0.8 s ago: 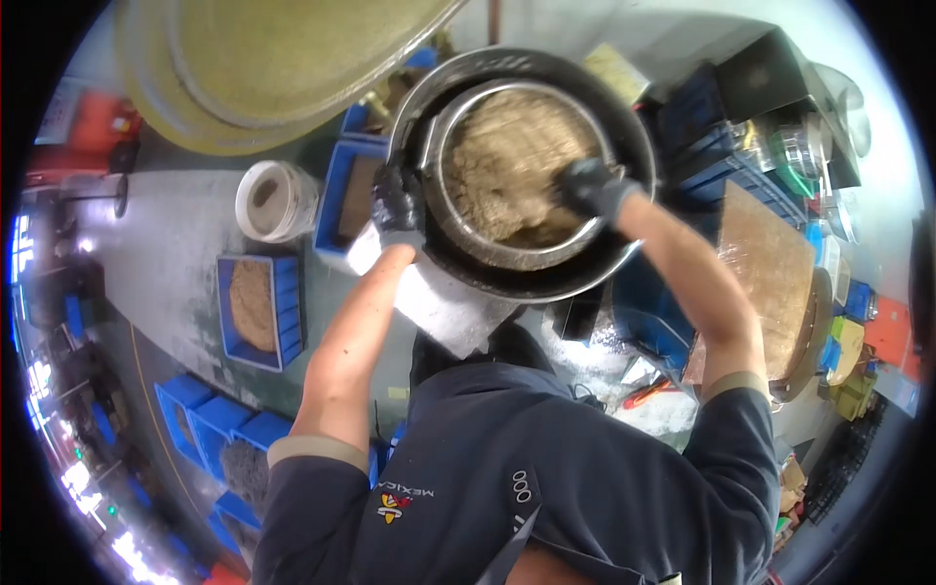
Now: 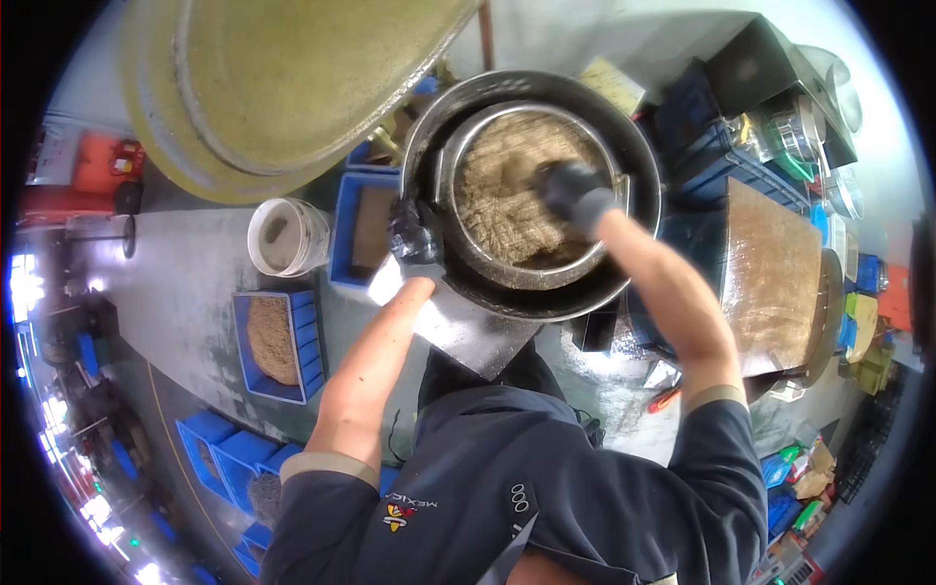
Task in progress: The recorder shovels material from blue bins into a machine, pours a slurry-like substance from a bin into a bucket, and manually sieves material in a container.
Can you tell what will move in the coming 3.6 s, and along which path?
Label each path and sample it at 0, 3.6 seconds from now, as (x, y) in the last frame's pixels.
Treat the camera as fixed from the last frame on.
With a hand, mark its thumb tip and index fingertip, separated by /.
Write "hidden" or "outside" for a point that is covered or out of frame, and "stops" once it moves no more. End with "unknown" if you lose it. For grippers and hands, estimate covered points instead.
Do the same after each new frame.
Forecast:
metal scraper with wooden handle: (526, 175) (582, 228)
right hand: (545, 184)/(541, 182) (595, 226)/(579, 217)

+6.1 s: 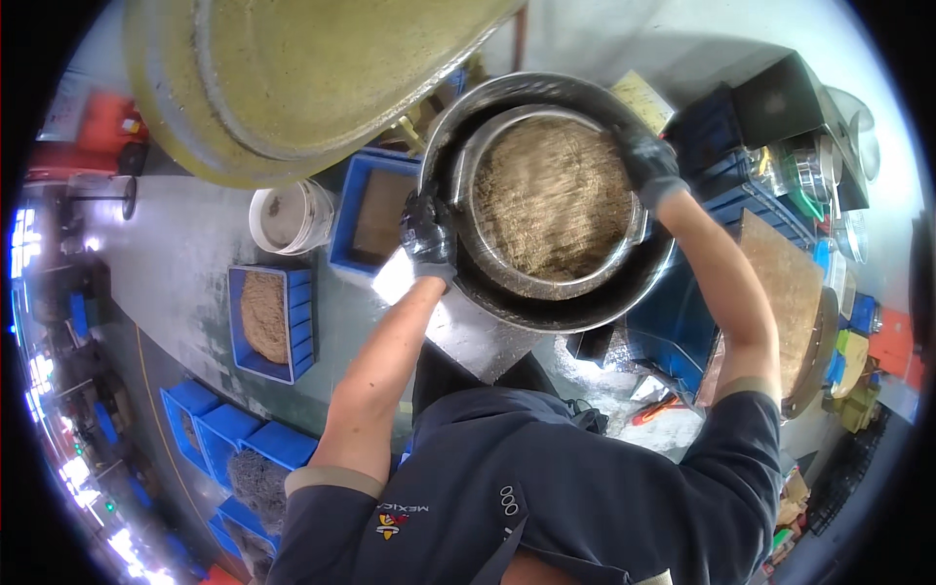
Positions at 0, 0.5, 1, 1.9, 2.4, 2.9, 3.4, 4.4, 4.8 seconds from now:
metal scraper with wooden handle: (608, 143) (628, 224) (597, 232) (541, 223) (583, 221) (555, 238) (550, 222) (589, 141) (628, 149)
right hand: (625, 147)/(618, 136) (645, 234)/(637, 222) (597, 249)/(594, 242) (555, 235)/(546, 219) (598, 249)/(571, 236) (567, 247)/(566, 241) (554, 227)/(560, 222) (595, 148)/(583, 140) (607, 152)/(595, 139)

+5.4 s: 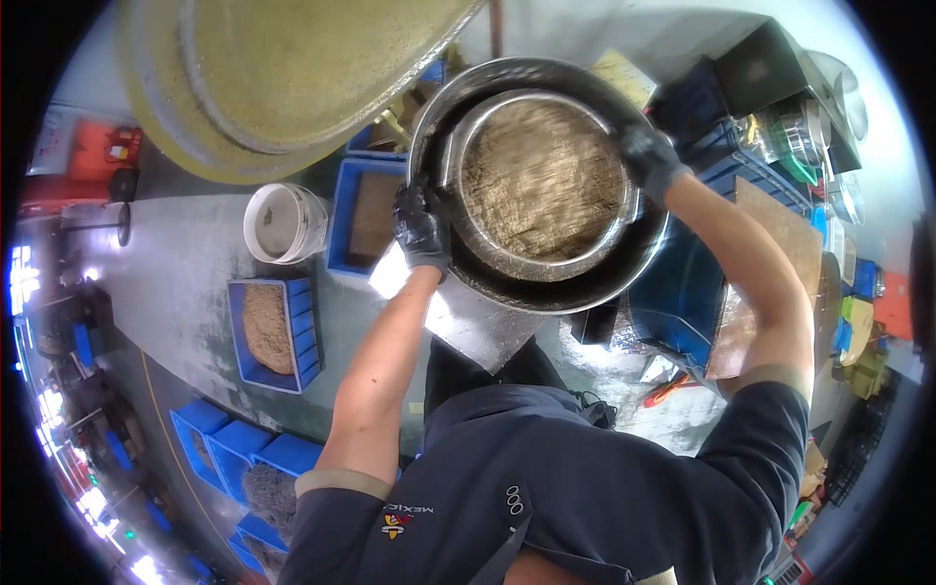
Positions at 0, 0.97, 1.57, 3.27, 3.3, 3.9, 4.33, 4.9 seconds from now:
metal scraper with wooden handle: (605, 143) (606, 208) (534, 211) (598, 174) (614, 192) (598, 235) (624, 247) (620, 262)
left hand: (427, 194)/(425, 184) (428, 192)/(425, 184) (427, 195)/(423, 185) (424, 188)/(421, 181) (430, 186)/(426, 179) stops
right hand: (620, 148)/(618, 142) (602, 220)/(606, 216) (552, 221)/(547, 213) (613, 193)/(611, 185) (617, 207)/(612, 195) (601, 277)/(611, 255) (641, 268)/(645, 274) (620, 288)/(626, 286)

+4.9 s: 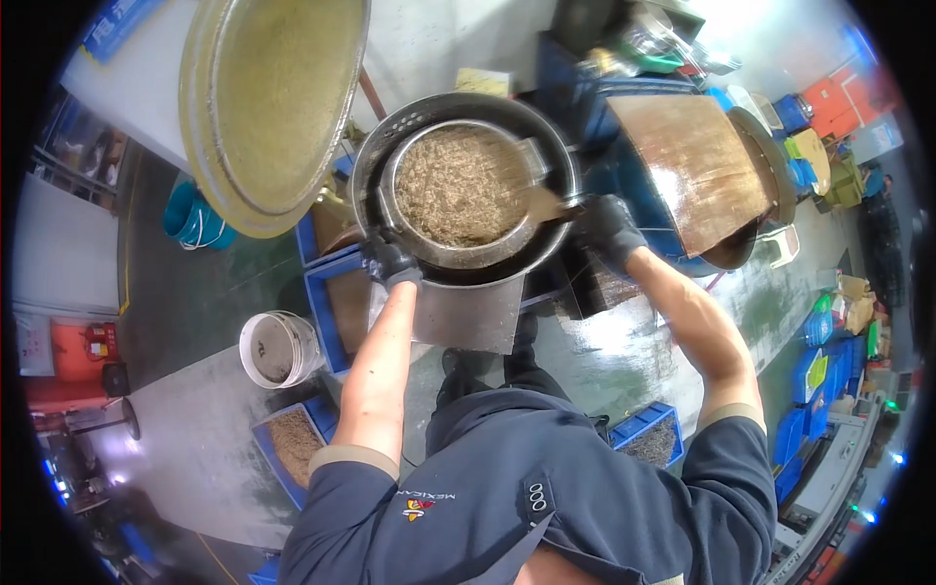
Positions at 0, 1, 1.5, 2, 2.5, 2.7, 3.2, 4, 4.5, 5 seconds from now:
metal scraper with wooden handle: (557, 209) (540, 238) (501, 255) (487, 231) (430, 188) (404, 199) (490, 100) (684, 204) (692, 222) (560, 186)
left hand: (381, 227)/(378, 231) (388, 227)/(381, 227) (386, 231)/(380, 231) (387, 233)/(379, 232) (390, 230)/(381, 231) (389, 233)/(381, 234) (408, 214)/(383, 196) (523, 143)/(526, 138) (546, 168)/(547, 173) (492, 259)/(507, 249)
right hand: (570, 228)/(574, 225) (552, 237)/(549, 228) (527, 255)/(514, 249) (506, 231)/(487, 227) (438, 184)/(447, 187) (410, 193)/(426, 189) (515, 106)/(509, 100) (708, 239)/(699, 236) (711, 256)/(704, 247) (596, 223)/(588, 200)

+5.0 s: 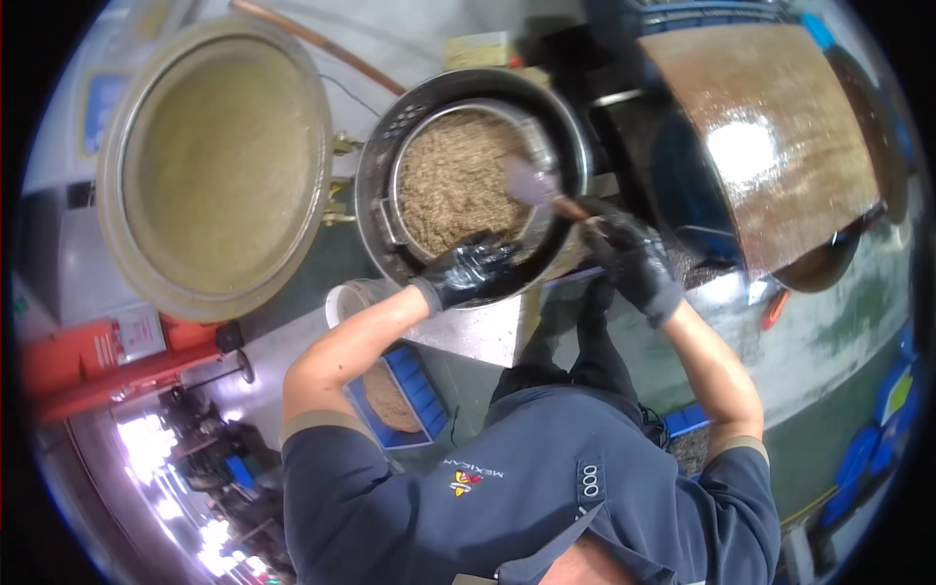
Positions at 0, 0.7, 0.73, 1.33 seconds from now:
metal scraper with wooden handle: (547, 195) (494, 212) (510, 207) (429, 205)
left hand: (492, 271)/(512, 256) (413, 198)/(400, 191) (410, 196)/(404, 196) (470, 192)/(485, 191)
right hand: (596, 242)/(590, 208) (558, 237)/(550, 228) (555, 233)/(547, 226) (458, 239)/(457, 228)

